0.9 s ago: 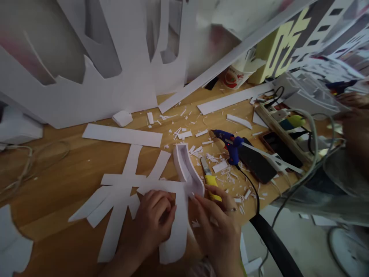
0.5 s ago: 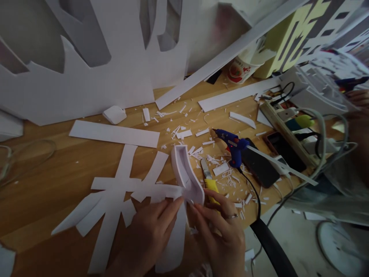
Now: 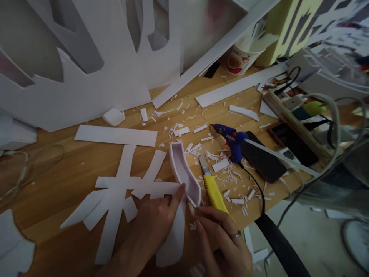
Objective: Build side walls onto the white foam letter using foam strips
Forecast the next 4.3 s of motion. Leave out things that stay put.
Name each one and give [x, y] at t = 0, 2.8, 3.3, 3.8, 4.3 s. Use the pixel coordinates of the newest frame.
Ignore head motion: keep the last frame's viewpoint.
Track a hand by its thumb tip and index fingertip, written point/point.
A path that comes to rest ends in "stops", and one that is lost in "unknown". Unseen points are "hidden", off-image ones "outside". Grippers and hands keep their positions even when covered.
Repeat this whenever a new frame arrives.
left hand: [157, 211]/[182, 187] outside [174, 267]/[164, 267] [99, 197]/[106, 189] [85, 200]/[101, 189]

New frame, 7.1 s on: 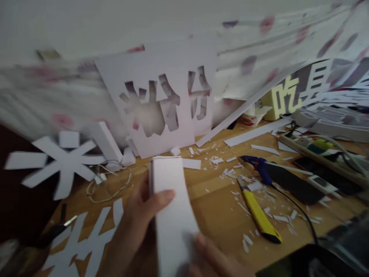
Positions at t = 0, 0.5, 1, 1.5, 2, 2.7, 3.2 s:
white foam letter with a partly built side wall: hidden [181, 199] [189, 171] [211, 153] [210, 160] [200, 163] [201, 160]

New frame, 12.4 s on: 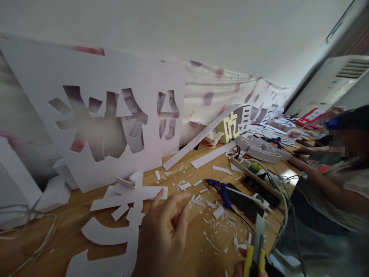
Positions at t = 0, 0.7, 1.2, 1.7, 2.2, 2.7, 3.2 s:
white foam letter with a partly built side wall: [127, 227] [127, 227] [132, 228] [138, 231] [153, 238] [152, 241] [154, 238]
yellow utility knife: hidden [219, 242] [217, 236] [226, 247] stops

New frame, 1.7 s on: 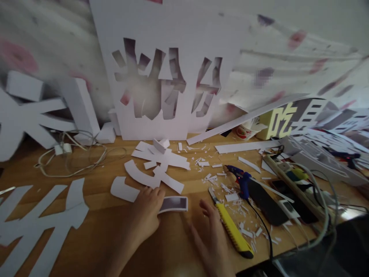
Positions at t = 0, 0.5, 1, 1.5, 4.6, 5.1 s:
white foam letter with a partly built side wall: [157, 178] [167, 188] [166, 190] [168, 189] [167, 177] [168, 178]
left hand: [153, 212]/[163, 204] [156, 225]/[170, 211] [156, 223]/[169, 214] [157, 225]/[171, 214] [164, 179]/[166, 185] [168, 181]/[165, 193]
right hand: [196, 220]/[202, 203] [187, 230]/[186, 212] [185, 232]/[185, 215] [190, 233]/[186, 211] unknown

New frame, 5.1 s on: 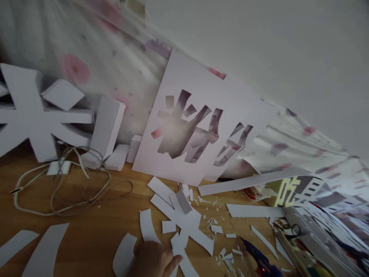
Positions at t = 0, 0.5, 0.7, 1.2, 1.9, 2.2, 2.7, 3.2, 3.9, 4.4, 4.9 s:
white foam letter with a partly built side wall: [176, 245] [174, 262] [173, 268] [180, 268] [186, 263] [186, 267] [193, 270] [190, 271] outside outside outside
left hand: [179, 253]/[167, 269] [177, 238]/[168, 260] [191, 274]/[183, 264] outside outside outside outside outside outside outside outside

